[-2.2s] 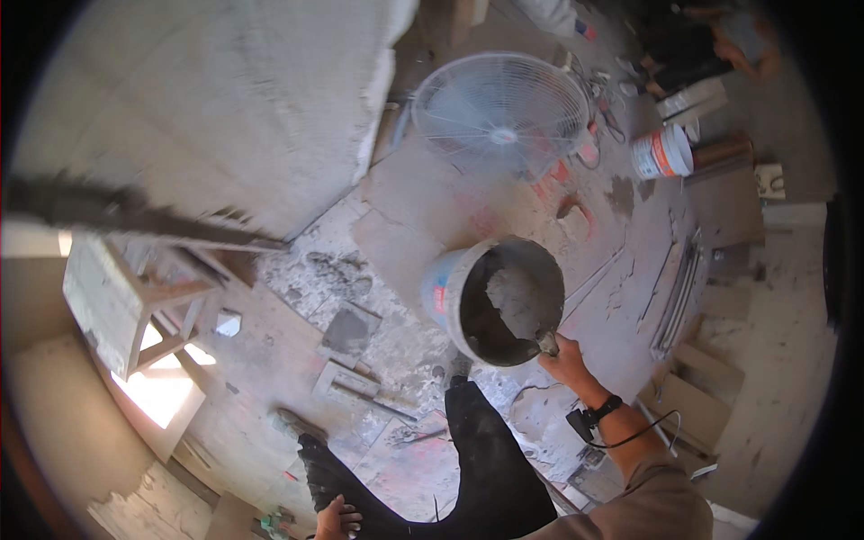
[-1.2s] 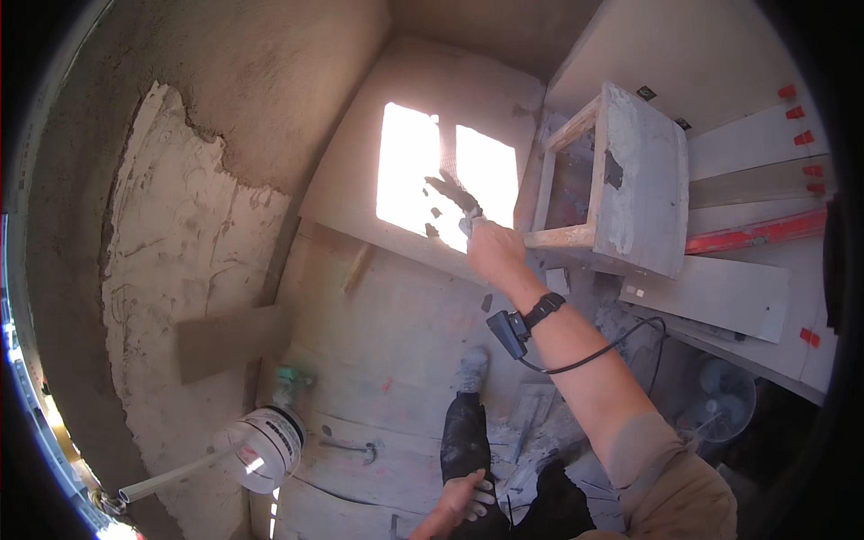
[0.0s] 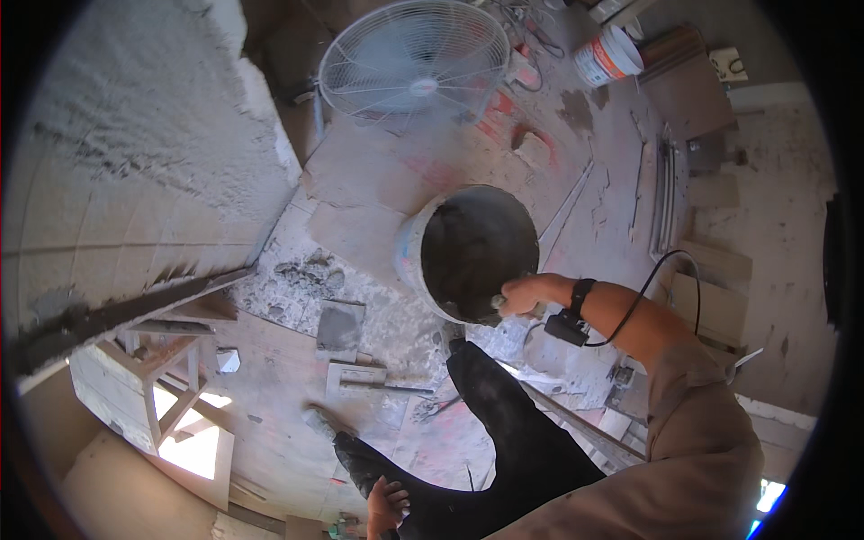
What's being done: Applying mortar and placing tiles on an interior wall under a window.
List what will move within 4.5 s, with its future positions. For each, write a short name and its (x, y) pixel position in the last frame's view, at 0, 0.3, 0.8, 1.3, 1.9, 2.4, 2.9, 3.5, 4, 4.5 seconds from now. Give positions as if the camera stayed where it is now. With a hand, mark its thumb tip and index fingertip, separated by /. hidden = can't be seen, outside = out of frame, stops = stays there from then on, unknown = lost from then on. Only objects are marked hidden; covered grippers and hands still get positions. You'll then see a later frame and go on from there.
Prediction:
mortar trowel: (481, 305) (488, 285) (474, 269) (460, 279) (485, 295) (186, 470) (226, 475) (507, 240) (467, 275) (475, 256)
left hand: (380, 475)/(397, 481) (373, 472)/(391, 479) (366, 480)/(383, 490) (376, 473)/(395, 482) (360, 493)/(381, 494) (348, 518)/(366, 517) (344, 516)/(360, 515) (361, 499)/(375, 503) stops
right hand: (515, 309)/(526, 309) (524, 289)/(528, 289) (494, 273)/(494, 270) (477, 294)/(480, 285) (511, 323)/(512, 316) (202, 476)/(208, 471) (246, 488)/(250, 481) (540, 255)/(542, 247) (483, 279)/(486, 274) (498, 279)/(504, 270)

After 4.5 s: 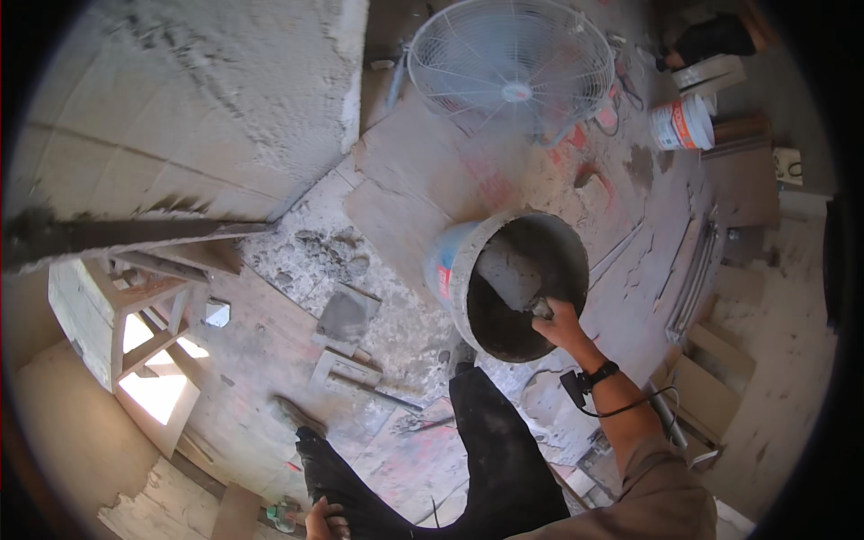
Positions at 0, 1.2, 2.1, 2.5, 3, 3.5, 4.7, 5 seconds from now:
mortar trowel: (518, 286) (169, 446) (526, 295) (504, 305) (524, 292) (373, 402) (562, 285) (507, 279)
left hand: (323, 498)/(336, 508) (295, 517)/(311, 520) (320, 504)/(338, 513) (323, 498)/(341, 509) (322, 501)/(340, 509) (302, 512)/(321, 514) (309, 506)/(320, 515) (314, 507)/(327, 520)
right hand: (535, 318)/(543, 310) (174, 452)/(184, 453) (544, 299)/(545, 299) (508, 314)/(517, 309) (542, 325)/(546, 319) (412, 439)/(416, 435) (585, 324)/(591, 313) (520, 286)/(520, 285)

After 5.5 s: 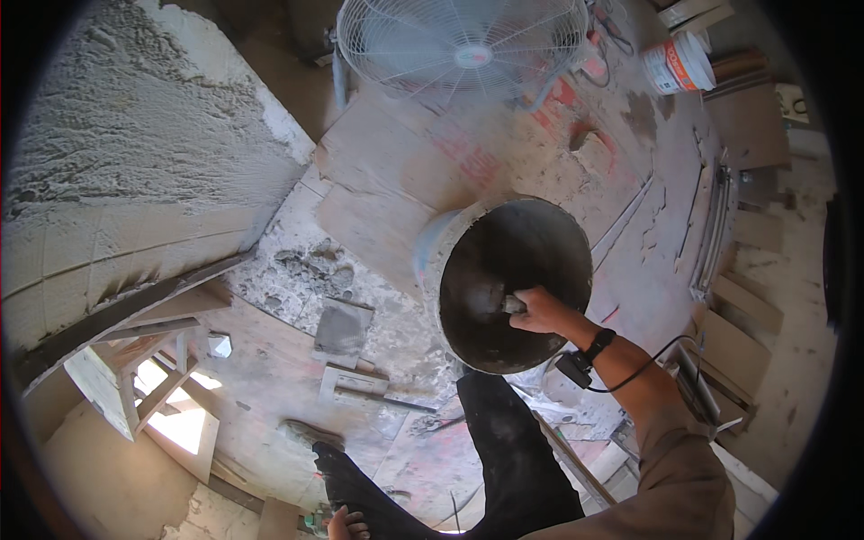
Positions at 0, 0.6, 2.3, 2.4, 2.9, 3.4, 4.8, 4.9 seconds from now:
mortar trowel: (493, 298) (466, 384) (526, 251) (524, 269) (497, 279) (513, 350) (558, 236) (539, 229)
left hand: (343, 506)/(352, 516) (336, 515)/(354, 518) (337, 522)/(350, 530) (335, 521)/(350, 528) (336, 509)/(356, 516) (346, 513)/(365, 513) (325, 516)/(341, 523) (328, 517)/(342, 525)
right hand: (513, 313)/(521, 305) (499, 421)/(508, 413) (537, 276)/(540, 271) (530, 281)/(536, 276) (511, 299)/(518, 289) (535, 396)/(544, 386) (576, 267)/(575, 264) (556, 251)/(554, 252)

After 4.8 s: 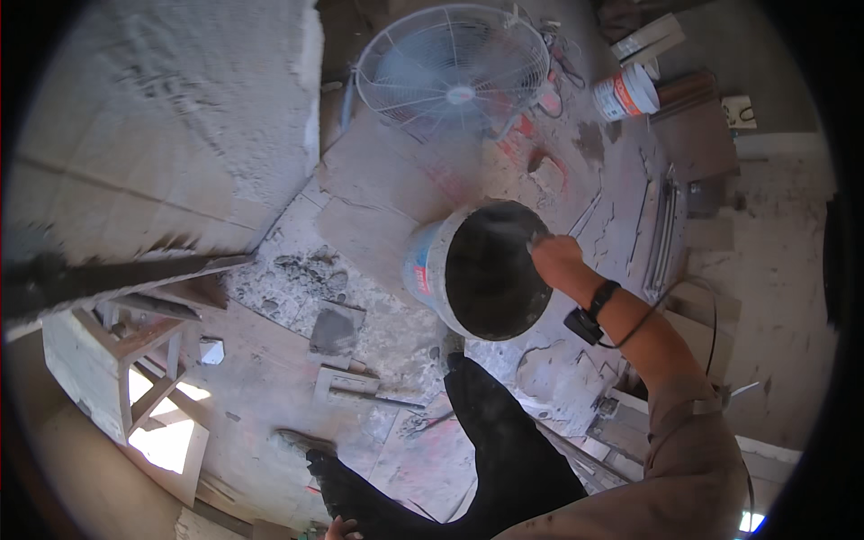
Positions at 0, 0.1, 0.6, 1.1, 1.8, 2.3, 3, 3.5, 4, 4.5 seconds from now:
mortar trowel: (527, 232) (510, 230) (479, 270) (487, 285) (306, 450) (140, 462) (145, 438) (112, 393) (124, 418) (100, 376)
left hand: (335, 516)/(352, 521) (338, 517)/(354, 523) (349, 516)/(364, 521) (358, 507)/(374, 511) outside/(316, 537) outside unknown
right hand: (543, 254)/(541, 253) (524, 247)/(523, 249) (491, 277)/(491, 273) (513, 300)/(518, 290) (353, 482)/(357, 477) (150, 465)/(148, 457) (141, 430)/(141, 423) (108, 383)/(116, 390) (125, 411)/(124, 402) (93, 361)/(96, 369)

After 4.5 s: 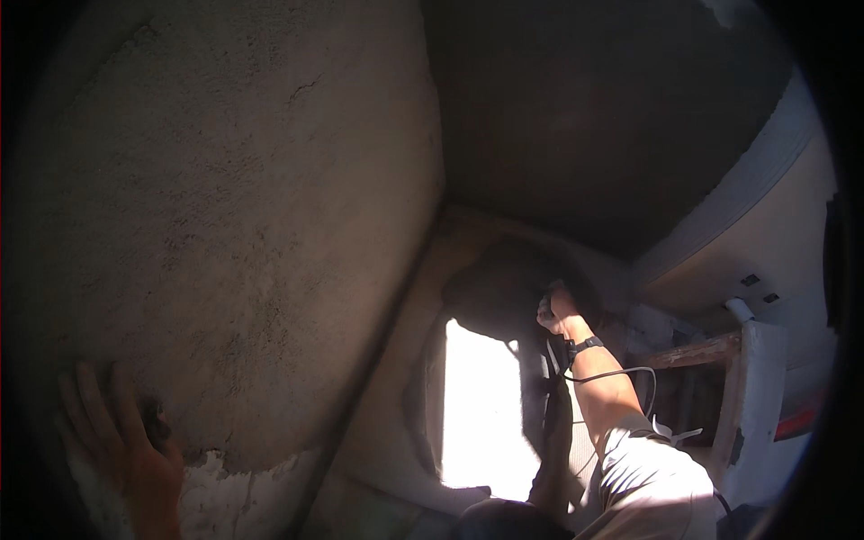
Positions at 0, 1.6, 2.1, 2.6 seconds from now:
mortar trowel: (532, 293) (477, 256) (520, 274) (584, 323)
right hand: (554, 282)/(555, 294) (480, 247)/(483, 261) (520, 278)/(524, 274) (588, 339)/(591, 338)

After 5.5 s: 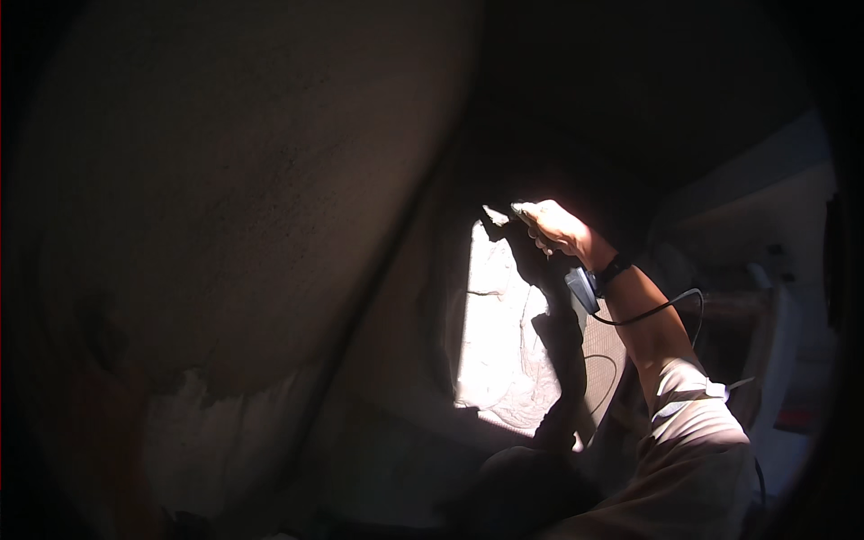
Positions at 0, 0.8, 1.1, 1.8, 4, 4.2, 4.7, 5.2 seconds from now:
mortar trowel: (504, 216) (529, 428) (447, 434) (546, 409) (476, 362) (422, 394) (443, 339) (402, 414)
left hand: (96, 346)/(54, 315) (91, 314)/(38, 254) (101, 330)/(39, 269) (108, 318)/(43, 260) (131, 434)/(87, 429) (135, 445)/(91, 441) (134, 442)/(93, 432) (124, 435)/(93, 431)
right hand: (521, 201)/(525, 222) (542, 440)/(549, 435) (467, 445)/(467, 438) (551, 429)/(559, 428) (487, 396)/(484, 403) (446, 405)/(456, 408) (462, 353)/(461, 368) (421, 434)/(439, 418)

